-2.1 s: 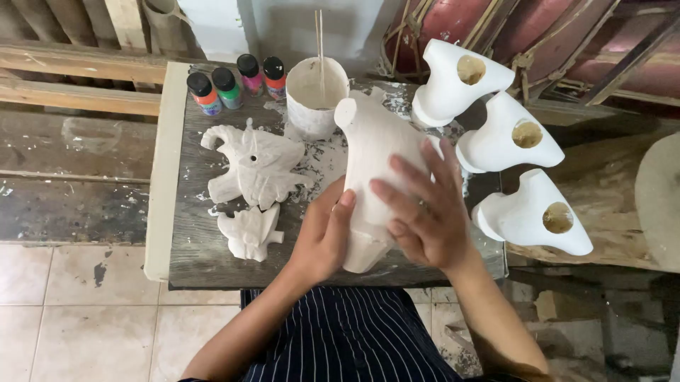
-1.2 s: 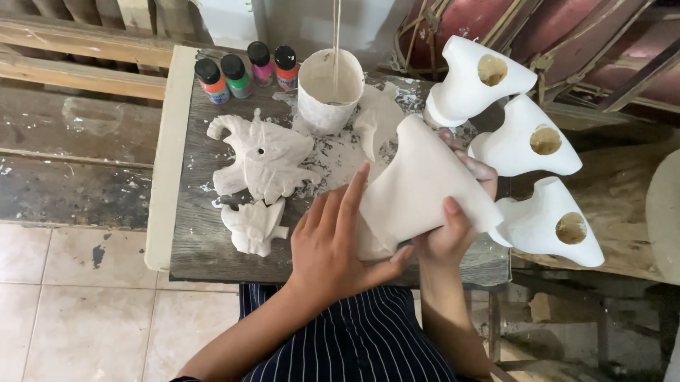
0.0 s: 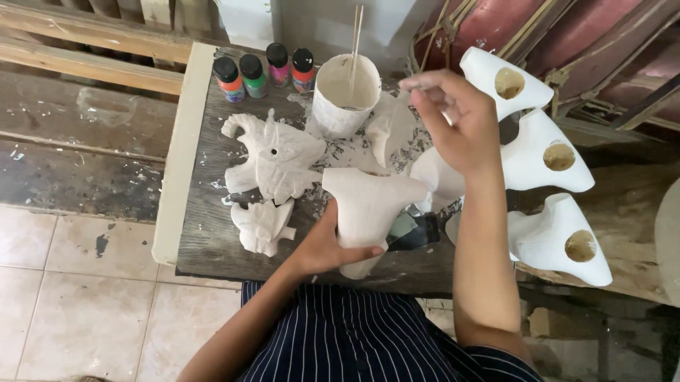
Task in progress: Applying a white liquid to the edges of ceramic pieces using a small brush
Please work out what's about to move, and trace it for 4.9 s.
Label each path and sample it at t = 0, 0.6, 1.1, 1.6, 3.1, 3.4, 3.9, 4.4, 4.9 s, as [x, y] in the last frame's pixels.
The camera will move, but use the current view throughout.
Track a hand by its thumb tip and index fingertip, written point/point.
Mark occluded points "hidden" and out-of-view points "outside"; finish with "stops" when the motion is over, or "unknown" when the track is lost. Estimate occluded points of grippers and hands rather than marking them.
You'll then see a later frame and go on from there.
white ceramic torso piece: [369, 207] [374, 208] [361, 198] [358, 195] [364, 190] stops
small thin paintbrush: hidden [347, 94] [347, 94] [345, 99] [411, 186] [425, 177] [415, 188] [425, 176] [430, 172]
left hand: [380, 252]/[356, 196] [381, 249]/[363, 199] [377, 235]/[360, 197] [374, 238]/[347, 189] [373, 232]/[348, 176] [376, 233]/[349, 173] [377, 234]/[350, 176] [375, 236]/[347, 173] [374, 235]/[344, 174]
right hand: [413, 96]/[409, 83] [362, 102]/[358, 83] [367, 125]/[375, 110] [368, 94]/[365, 90] [437, 186]/[431, 189] [455, 184]/[444, 184] [437, 191]/[429, 195] [454, 180]/[446, 182] [460, 181]/[452, 178]

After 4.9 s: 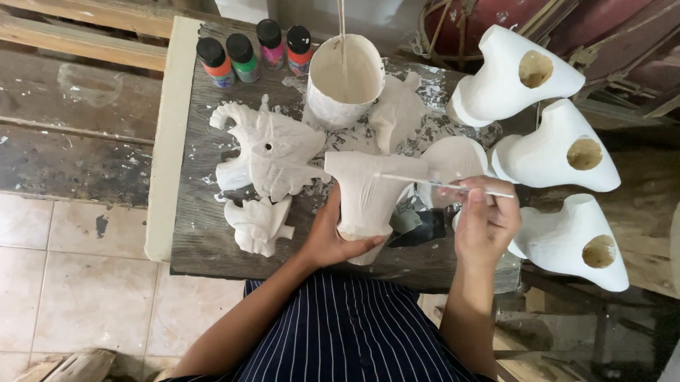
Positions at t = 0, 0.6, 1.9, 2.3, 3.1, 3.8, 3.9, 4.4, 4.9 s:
small thin paintbrush: [444, 185] [447, 187] [428, 192] [420, 198] [421, 209] [437, 196] [431, 204] [434, 183] [422, 184]
left hand: [379, 241]/[347, 173] [384, 235]/[338, 170] [380, 229]/[334, 172] stops
right hand: [475, 190]/[466, 186] [478, 193]/[470, 192] [456, 187]/[444, 188] [445, 193]/[434, 192] [445, 200]/[436, 201] [473, 199]/[462, 199] [462, 200]/[450, 202] [466, 189]/[452, 184] [452, 184]/[438, 183]

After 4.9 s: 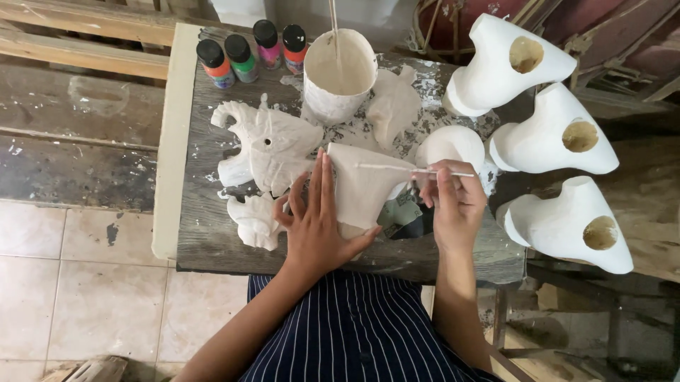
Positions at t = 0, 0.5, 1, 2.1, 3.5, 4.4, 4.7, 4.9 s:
small thin paintbrush: [414, 170] [431, 169] [417, 64] [390, 57] [402, 185] [412, 203] [406, 201] [402, 203]
right hand: [445, 169]/[431, 169] [465, 173]/[453, 173] [441, 59]/[427, 59] [408, 40]/[397, 45] [427, 189]/[414, 186] [438, 198]/[426, 198] [431, 198]/[420, 197] [418, 199]/[407, 199]

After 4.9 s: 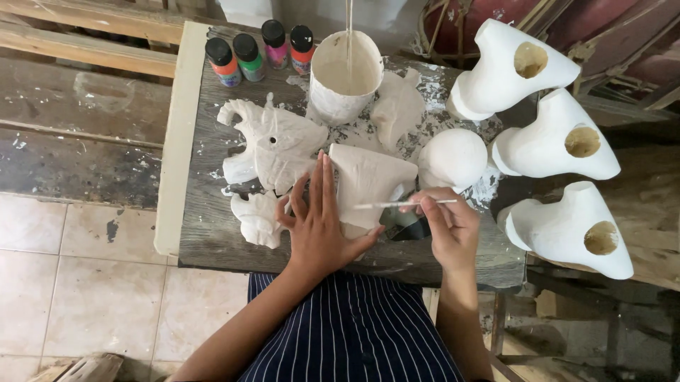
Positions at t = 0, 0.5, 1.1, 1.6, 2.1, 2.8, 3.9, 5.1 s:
small thin paintbrush: [406, 204] [413, 181] [409, 175] [409, 176] [418, 183] [402, 184] [419, 209] [455, 154]
right hand: [422, 200]/[411, 199] [438, 184]/[426, 180] [432, 165]/[416, 170] [434, 166]/[418, 170] [445, 174]/[432, 178] [417, 175]/[406, 183] [445, 201]/[433, 202] [490, 153]/[471, 151]

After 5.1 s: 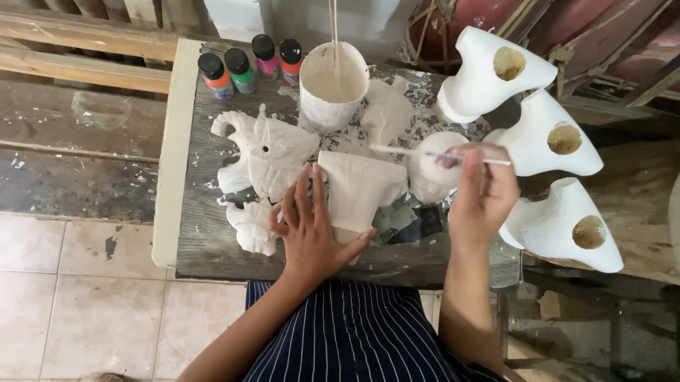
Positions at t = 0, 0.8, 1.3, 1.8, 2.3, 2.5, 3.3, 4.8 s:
small thin paintbrush: [440, 155] [336, 80] [455, 153] [417, 207] [425, 203] [423, 212] [420, 220] [414, 211]
right hand: [473, 152]/[456, 151] [331, 79]/[323, 83] [498, 146]/[488, 144] [451, 206]/[442, 206] [462, 212]/[452, 210] [457, 214]/[447, 215] [457, 216]/[446, 222] [444, 211]/[430, 215]

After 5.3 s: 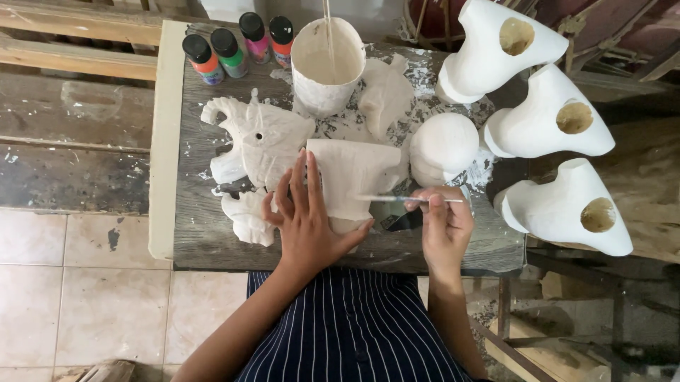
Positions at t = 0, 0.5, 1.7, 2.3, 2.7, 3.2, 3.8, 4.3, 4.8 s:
small thin paintbrush: [410, 198] [426, 178] [433, 177] [356, 49] [323, 45] [436, 74] [436, 164] [437, 181] [434, 190]
right hand: [436, 196]/[421, 199] [459, 185]/[443, 184] [473, 180]/[457, 185] [360, 41]/[361, 45] [314, 46]/[309, 52] [477, 62]/[461, 64] [474, 168]/[466, 168] [476, 180]/[465, 183] [471, 195]/[460, 196]

